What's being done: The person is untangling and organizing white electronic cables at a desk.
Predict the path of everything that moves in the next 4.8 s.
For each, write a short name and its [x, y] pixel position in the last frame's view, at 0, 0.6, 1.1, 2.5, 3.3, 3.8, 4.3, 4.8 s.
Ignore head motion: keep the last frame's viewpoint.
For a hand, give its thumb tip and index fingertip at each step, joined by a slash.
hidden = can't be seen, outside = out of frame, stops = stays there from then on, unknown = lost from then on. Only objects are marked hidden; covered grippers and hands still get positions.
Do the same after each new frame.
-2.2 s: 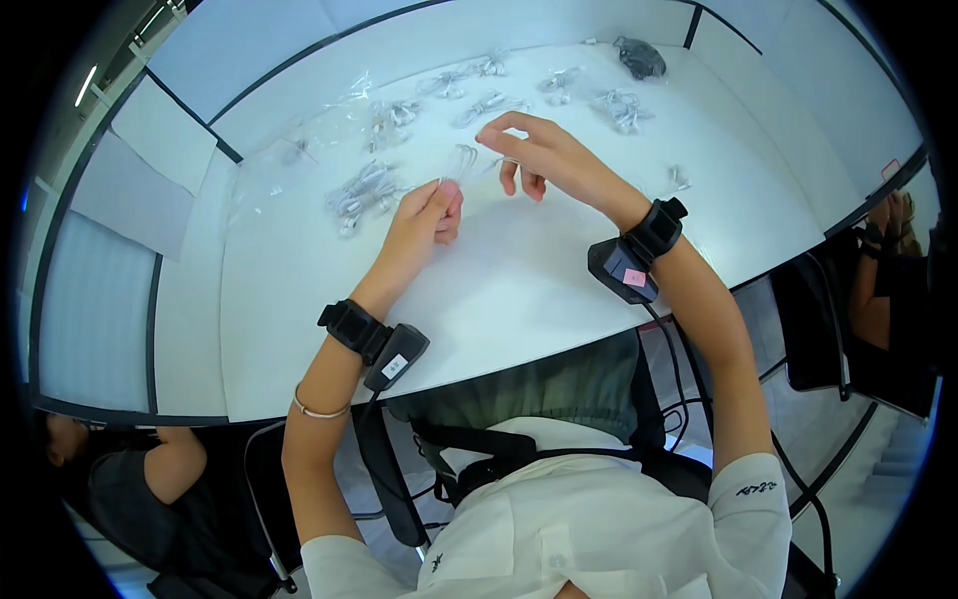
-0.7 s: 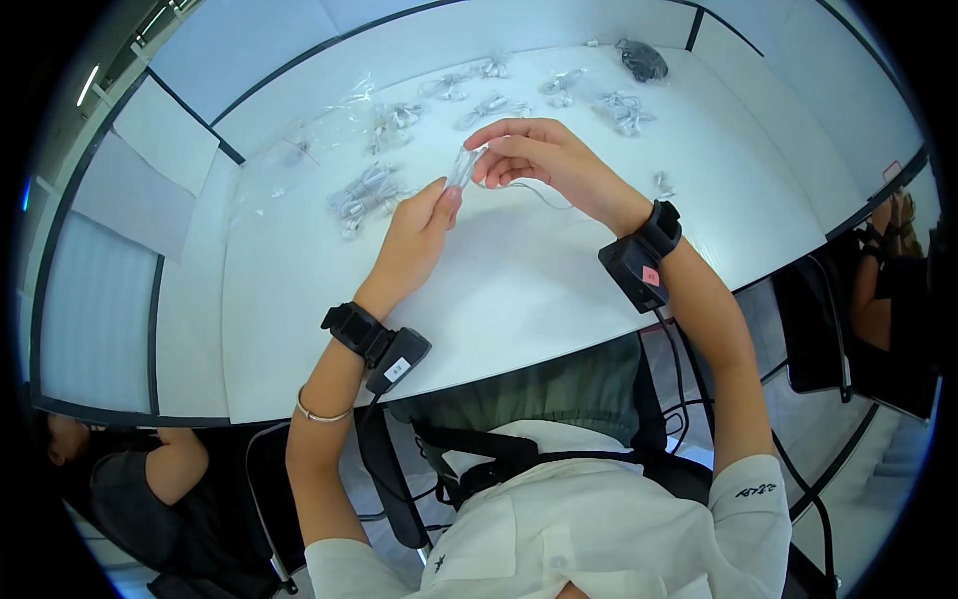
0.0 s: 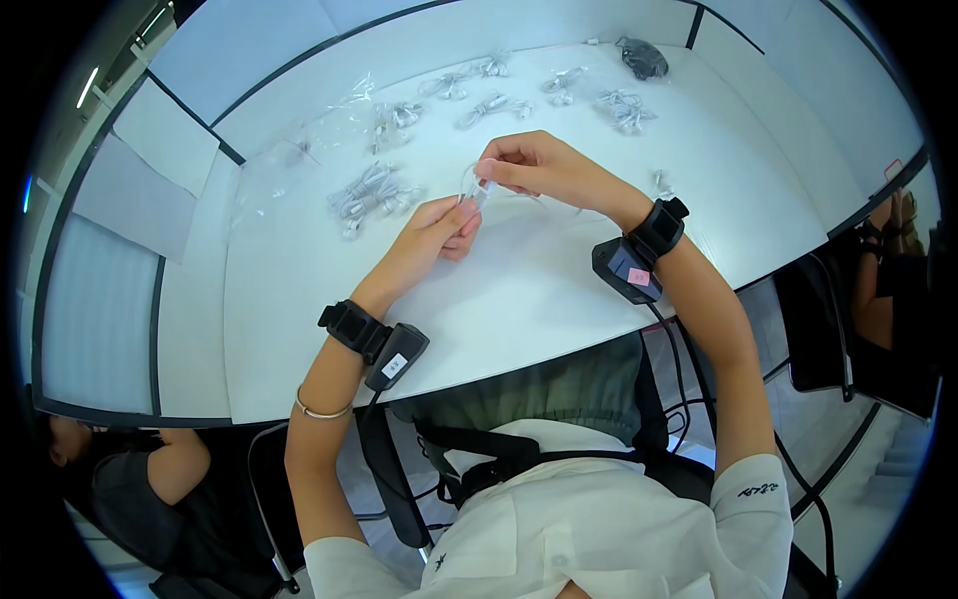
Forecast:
white earphone cable: [470, 196] [479, 205] [466, 190] [440, 175] [456, 181] [456, 182] [444, 175] [448, 171]
left hand: [474, 198]/[459, 233] [478, 204]/[456, 239] [468, 188]/[460, 226] [442, 173]/[440, 208] [452, 179]/[457, 216] [454, 179]/[459, 216] [445, 176]/[446, 212] [446, 185]/[437, 195]
right hand: [479, 170]/[487, 186] [494, 173]/[511, 210] [480, 163]/[483, 156] [471, 168]/[466, 153] [477, 165]/[463, 168] [474, 170]/[461, 176] [506, 149]/[513, 144] [475, 175]/[474, 196]

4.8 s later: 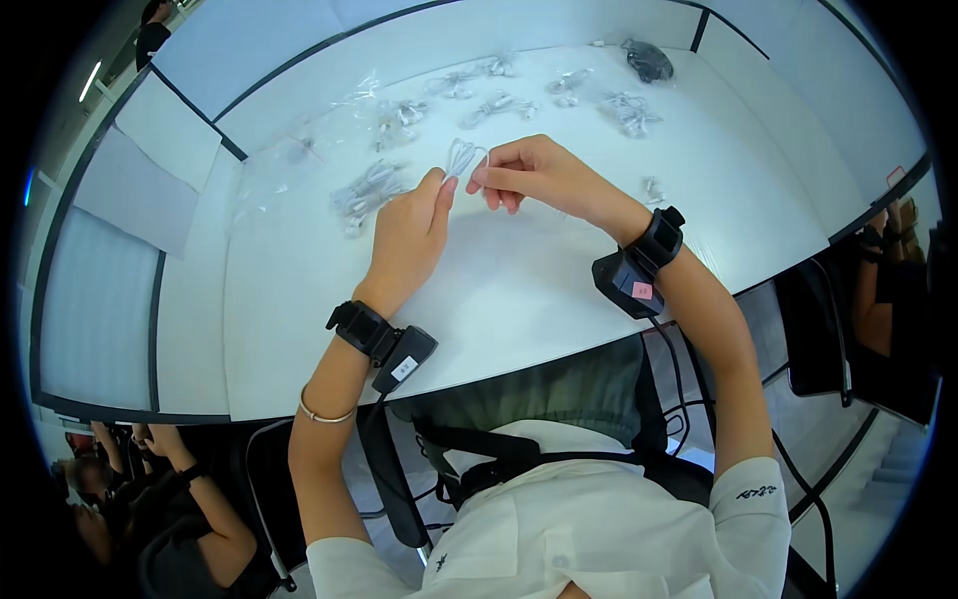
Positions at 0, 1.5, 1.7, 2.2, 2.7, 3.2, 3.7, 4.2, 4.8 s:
white earphone cable: [454, 171] [459, 175] [454, 173] [473, 187] [481, 192] [476, 188] [488, 202] [483, 193] [437, 169]
left hand: [451, 185]/[442, 195] [460, 180]/[455, 216] [453, 173]/[450, 212] [474, 192]/[470, 225] [477, 201]/[470, 232] [473, 197]/[472, 223] [490, 208]/[478, 239] [479, 196]/[471, 236] [431, 168]/[437, 202]
right hand: [481, 176]/[479, 197] [487, 171]/[485, 155] [493, 158]/[497, 157] [499, 169]/[484, 152] [497, 190]/[498, 177] [493, 189]/[500, 176] [506, 206]/[515, 215] [492, 177]/[502, 185] [494, 161]/[482, 155]

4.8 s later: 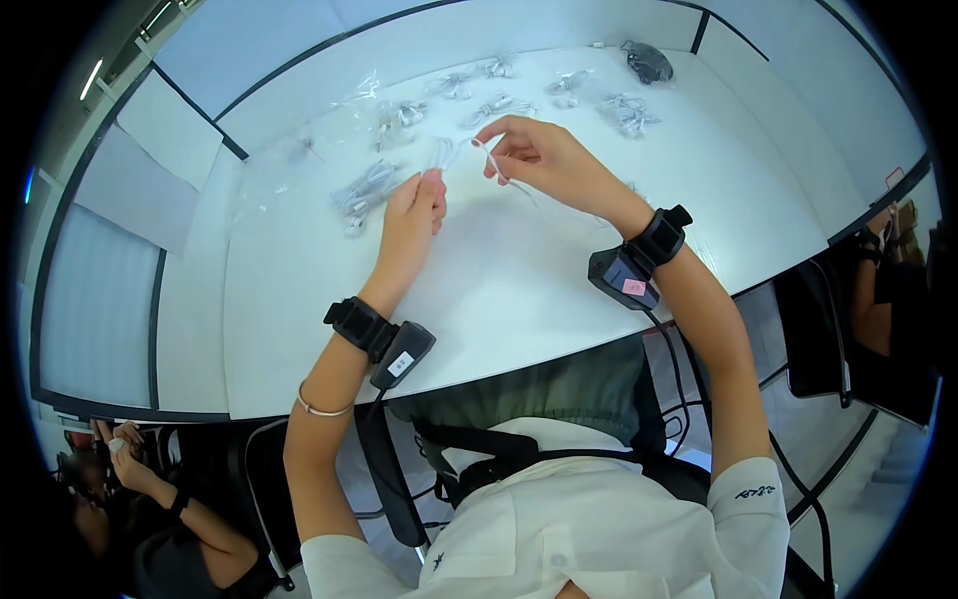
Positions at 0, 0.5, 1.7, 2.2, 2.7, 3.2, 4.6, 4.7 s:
white earphone cable: [437, 169] [429, 167] [457, 183] [458, 185] [473, 198] [460, 187] [473, 193] [473, 190]
left hand: [431, 168]/[437, 202] [430, 166]/[434, 202] [458, 183]/[464, 196] [454, 181]/[451, 210] [473, 187]/[458, 225] [454, 181]/[442, 219] [465, 180]/[456, 224] [465, 176]/[457, 222]
right hand: [494, 161]/[482, 155] [483, 189]/[490, 202] [458, 197]/[467, 144] [480, 174]/[497, 165] [480, 167]/[492, 162] [482, 170]/[489, 160] [498, 157]/[515, 183] [500, 153]/[517, 180]

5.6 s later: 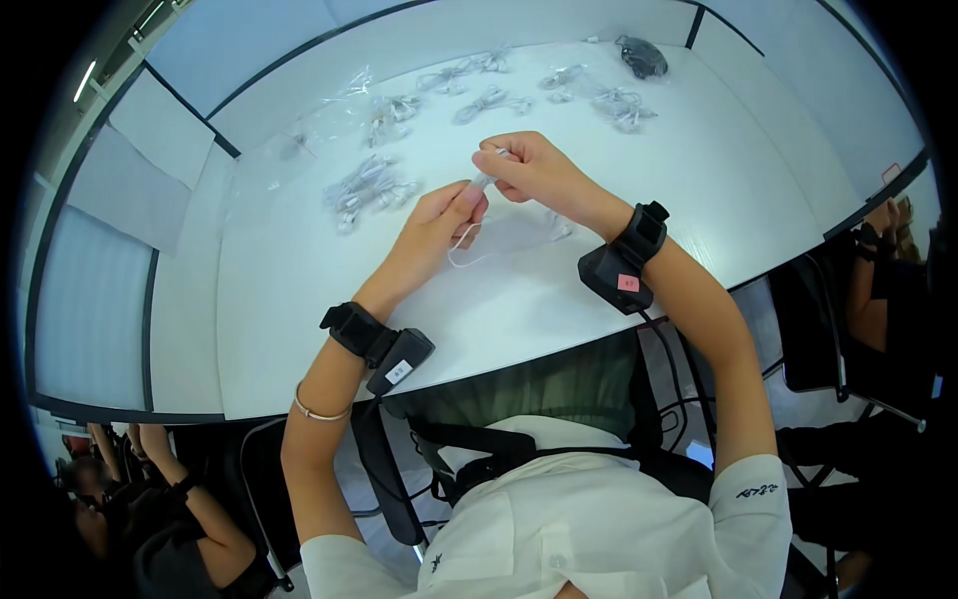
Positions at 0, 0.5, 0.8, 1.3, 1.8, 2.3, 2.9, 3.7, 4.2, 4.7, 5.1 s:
white earphone cable: [479, 181] [479, 185] [478, 183] [432, 163] [396, 171] [395, 172] [408, 173] [442, 169] [457, 185] [477, 188] [461, 180]
left hand: [474, 183]/[476, 220] [483, 193]/[480, 225] [481, 192]/[479, 221] [426, 156]/[441, 193] [387, 150]/[398, 182] [387, 150]/[397, 184] [405, 152]/[413, 185] [434, 159]/[429, 203] [453, 175]/[439, 222] [480, 184]/[471, 223] [464, 176]/[459, 215]
right hand: [476, 159]/[518, 172] [475, 163]/[513, 177] [472, 166]/[512, 179] [460, 160]/[466, 162] [440, 232]/[478, 272] [463, 208]/[467, 218] [466, 242]/[459, 236] [466, 160]/[468, 147] [476, 154]/[482, 180] [486, 146]/[507, 177] [478, 142]/[470, 157]

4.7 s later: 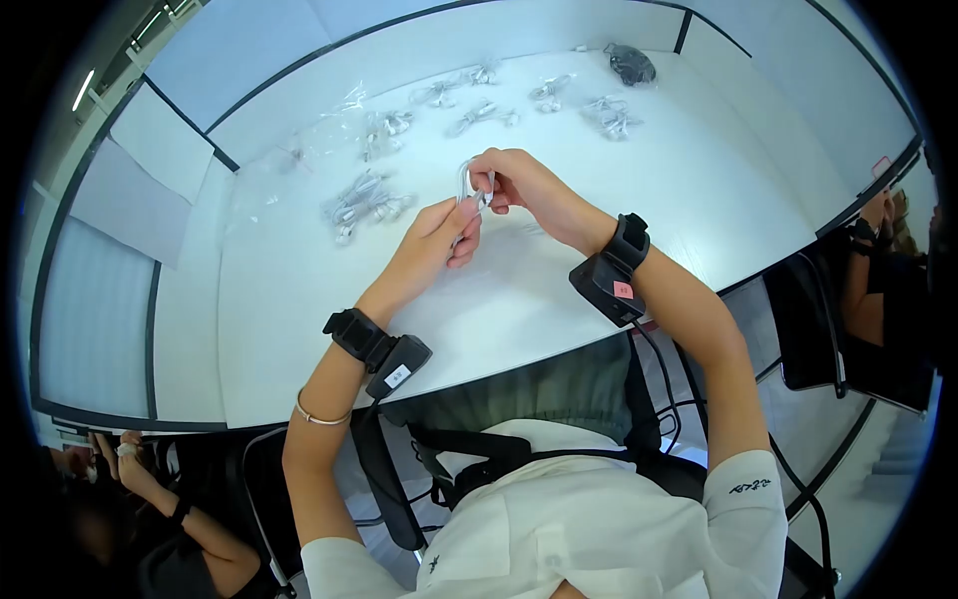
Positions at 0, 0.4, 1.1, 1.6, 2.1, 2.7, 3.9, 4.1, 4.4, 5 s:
white earphone cable: [469, 201] [453, 193] [402, 181] [408, 183] [385, 181] [384, 182] [434, 186] [433, 183] [432, 180] [458, 190]
left hand: [472, 196]/[464, 234] [456, 189]/[452, 227] [398, 166]/[414, 200] [404, 166]/[418, 203] [382, 169]/[392, 198] [381, 170]/[393, 196] [436, 178]/[437, 217] [434, 176]/[435, 215] [432, 175]/[430, 218] [455, 188]/[442, 229]
right hand: [477, 160]/[497, 189] [468, 156]/[461, 171] [432, 251]/[431, 253] [432, 236]/[440, 235] [440, 228]/[444, 245] [450, 198]/[467, 228] [464, 192]/[470, 188] [465, 183]/[473, 180] [460, 182]/[487, 175] [481, 156]/[478, 141]

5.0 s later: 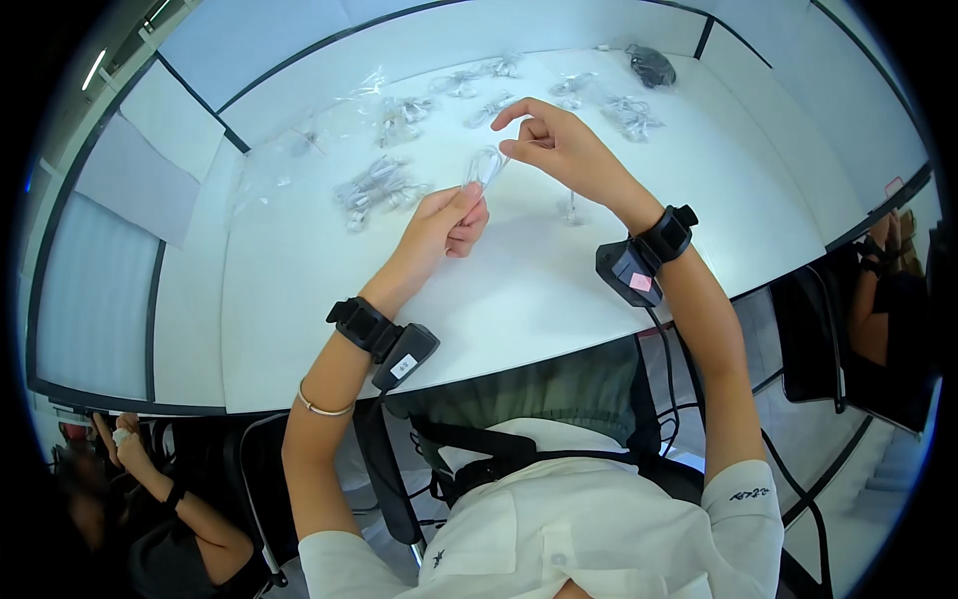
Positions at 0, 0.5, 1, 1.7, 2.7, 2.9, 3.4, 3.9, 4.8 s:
white earphone cable: [479, 181] [461, 172] [517, 235] [471, 186] [463, 177] [462, 173] [490, 189] [441, 163] [460, 168]
left hand: [477, 180]/[460, 221] [458, 169]/[444, 213] [520, 242]/[486, 269] [464, 182]/[437, 221] [467, 180]/[460, 217] [464, 174]/[460, 215] [478, 193]/[451, 235] [427, 154]/[420, 206] [454, 168]/[468, 203]
right hand: [505, 149]/[501, 133] [511, 143]/[511, 147] [506, 155]/[537, 181] [507, 205]/[521, 220] [497, 191]/[498, 198] [497, 184]/[501, 189] [505, 170]/[507, 173] [503, 196]/[514, 199] [476, 180]/[476, 187]

